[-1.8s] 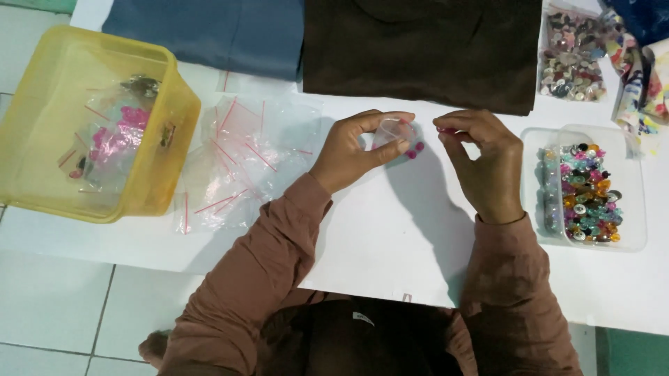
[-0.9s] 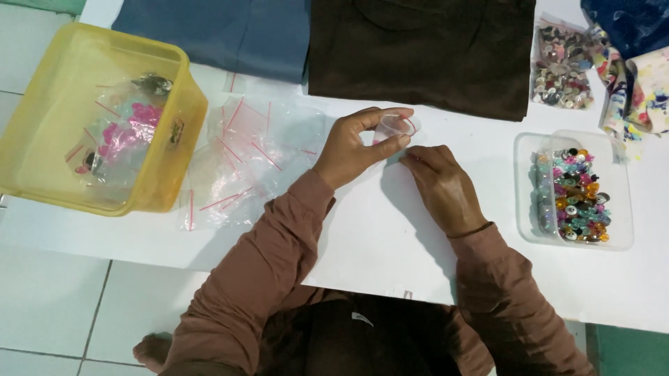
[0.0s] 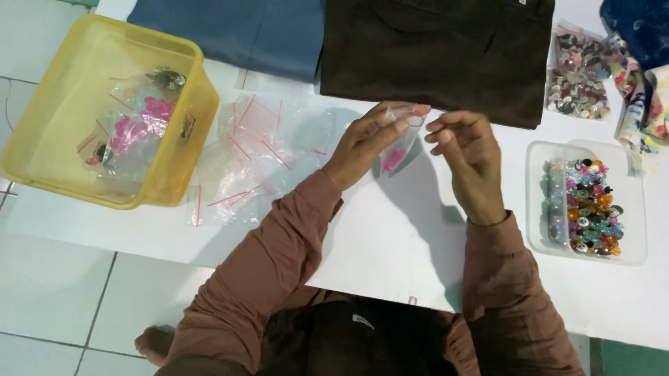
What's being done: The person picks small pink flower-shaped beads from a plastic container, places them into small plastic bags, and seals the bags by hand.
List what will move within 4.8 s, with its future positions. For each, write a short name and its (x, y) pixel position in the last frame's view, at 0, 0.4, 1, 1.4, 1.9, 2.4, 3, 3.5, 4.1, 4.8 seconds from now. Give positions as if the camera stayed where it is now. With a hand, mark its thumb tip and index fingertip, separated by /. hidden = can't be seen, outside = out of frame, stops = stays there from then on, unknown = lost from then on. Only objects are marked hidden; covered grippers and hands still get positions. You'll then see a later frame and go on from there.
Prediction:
small clear zip bag with pink beads: (399, 142) (407, 139) (412, 146) (411, 146) (411, 147) (415, 144) (426, 141) (435, 144) (408, 142) (412, 150)
left hand: (410, 123)/(426, 116) (411, 118)/(421, 103) (426, 141)/(426, 131) (422, 140)/(422, 133) (419, 140)/(420, 135) (416, 131)/(417, 126) (401, 118)/(403, 117) (406, 118)/(412, 135) (406, 129)/(408, 95) (415, 143)/(415, 120)
right hand: (445, 130)/(444, 117) (403, 152)/(407, 146) (425, 139)/(428, 135) (427, 138)/(428, 136) (426, 139)/(428, 140) (433, 136)/(433, 134) (446, 127)/(448, 127) (447, 134)/(448, 129) (438, 133)/(443, 116) (439, 131)/(436, 133)

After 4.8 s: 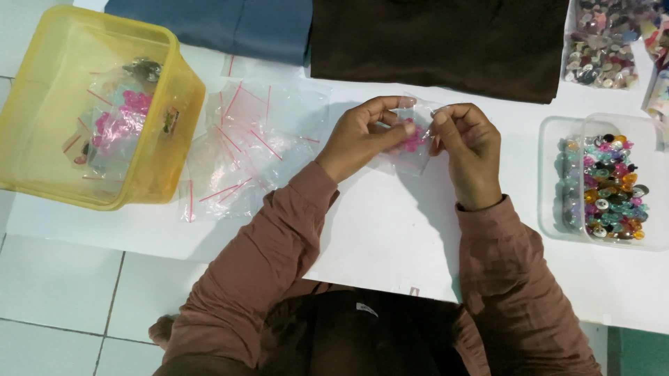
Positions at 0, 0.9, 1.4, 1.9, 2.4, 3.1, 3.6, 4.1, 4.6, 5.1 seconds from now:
small clear zip bag with pink beads: (411, 136) (411, 130) (419, 122) (417, 123) (420, 130) (420, 136) (416, 141) (414, 143) (413, 137) (409, 140)
left hand: (413, 129)/(413, 103) (405, 124)/(399, 81) (410, 127)/(403, 86) (409, 116)/(409, 105) (425, 145)/(418, 119) (425, 141)/(410, 152) (425, 142)/(399, 159) (426, 142)/(396, 161) (420, 126)/(419, 118) (415, 116)/(416, 113)
right hand: (440, 114)/(437, 116) (430, 124)/(437, 98) (429, 120)/(428, 114) (426, 122)/(422, 117) (422, 123)/(425, 120) (416, 126)/(425, 117) (413, 128)/(421, 121) (415, 128)/(420, 125) (417, 126)/(420, 121) (421, 124)/(418, 123)

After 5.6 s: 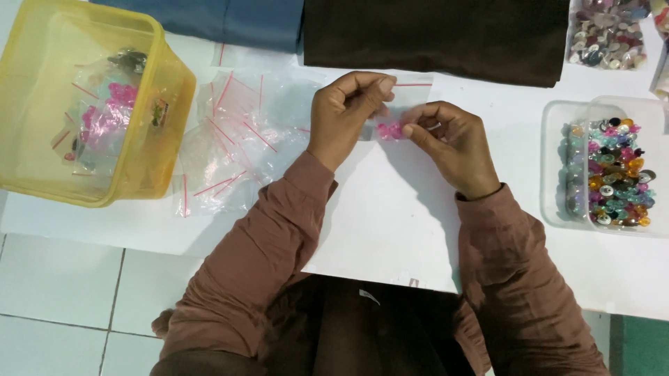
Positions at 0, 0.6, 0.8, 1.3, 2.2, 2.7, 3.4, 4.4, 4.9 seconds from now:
small clear zip bag with pink beads: (401, 108) (410, 108) (401, 129) (399, 130) (406, 123) (410, 103) (425, 109) (423, 106) (423, 100)
left hand: (388, 84)/(392, 80) (371, 73)/(397, 71) (386, 80)/(406, 80) (403, 102)/(405, 84) (408, 112)/(406, 86) (385, 81)/(392, 68) (416, 134)/(413, 81) (396, 99)/(395, 66) (399, 103)/(392, 63)
right hand: (396, 127)/(402, 117) (412, 118)/(422, 107) (420, 115)/(421, 117) (419, 121)/(419, 106) (427, 105)/(422, 101) (417, 112)/(423, 99) (440, 100)/(441, 96) (428, 107)/(427, 107) (446, 94)/(435, 100)

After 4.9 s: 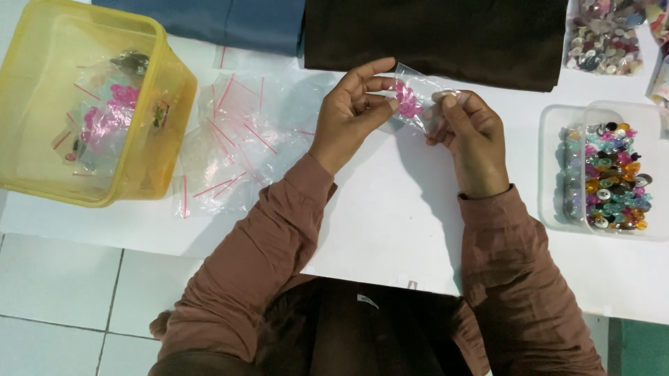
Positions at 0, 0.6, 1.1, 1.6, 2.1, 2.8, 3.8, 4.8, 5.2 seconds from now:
small clear zip bag with pink beads: (422, 102) (410, 100) (408, 100) (407, 100) (404, 102) (421, 112) (419, 102) (407, 127) (400, 130)
left hand: (398, 105)/(392, 65) (391, 96)/(382, 58) (383, 91)/(373, 59) (384, 90)/(373, 64) (399, 109)/(390, 76) (401, 101)/(401, 90) (405, 120)/(406, 98) (411, 127)/(414, 115) (394, 114)/(398, 110)
right hand: (446, 97)/(434, 102) (437, 105)/(422, 106) (433, 106)/(419, 108) (430, 108)/(414, 107) (426, 109)/(423, 113) (416, 117)/(415, 115) (431, 108)/(439, 96) (433, 105)/(431, 100) (424, 115)/(424, 115)

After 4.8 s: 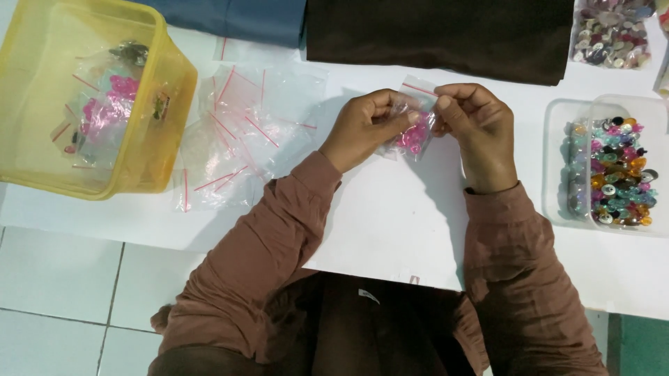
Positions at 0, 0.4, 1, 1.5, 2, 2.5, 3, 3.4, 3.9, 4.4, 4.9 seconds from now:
small clear zip bag with pink beads: (412, 120) (405, 123) (187, 96) (127, 70) (127, 70) hidden hidden hidden hidden hidden hidden
left hand: (417, 119)/(421, 107) (400, 105)/(405, 102) (88, 92)/(95, 77) (89, 103)/(103, 96) (299, 162)/(302, 129) (571, 242)/(606, 219) (566, 236)/(603, 214) (576, 230)/(612, 212) (575, 128)/(579, 149) (577, 126)/(577, 145) (572, 126)/(572, 146)
right hand: (440, 97)/(438, 91) (430, 107)/(430, 108) (150, 75)/(152, 71) (94, 118)/(88, 98) (352, 201)/(347, 177) (663, 227)/(636, 216) (661, 144)/(644, 134) (619, 149)/(612, 130) (658, 173)/(645, 148) (625, 169)/(619, 148) (636, 174)/(638, 158)

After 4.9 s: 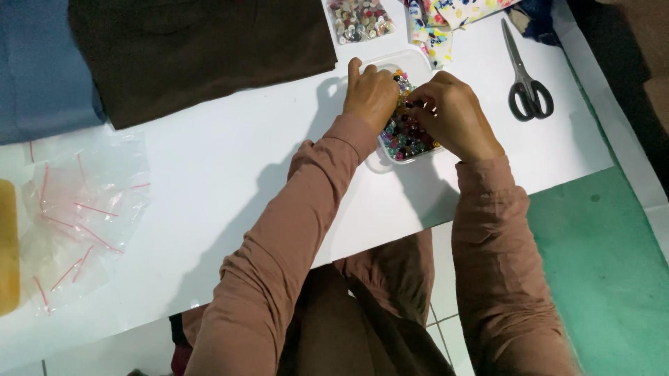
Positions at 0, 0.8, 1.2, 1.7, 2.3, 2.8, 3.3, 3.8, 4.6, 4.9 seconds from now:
left hand: (376, 91)/(385, 106) (383, 95)/(397, 78) (379, 90)/(394, 69) (368, 55)/(383, 49) (354, 91)/(366, 70) (360, 96)/(378, 82) stops
right hand: (416, 112)/(409, 100) (410, 94)/(405, 93) (409, 93)/(405, 99) (394, 55)/(386, 50) (404, 102)/(400, 98) (396, 76)/(385, 78) (385, 88)/(381, 82) (428, 56)/(420, 52) (408, 86)/(413, 89) (403, 77)/(404, 80)

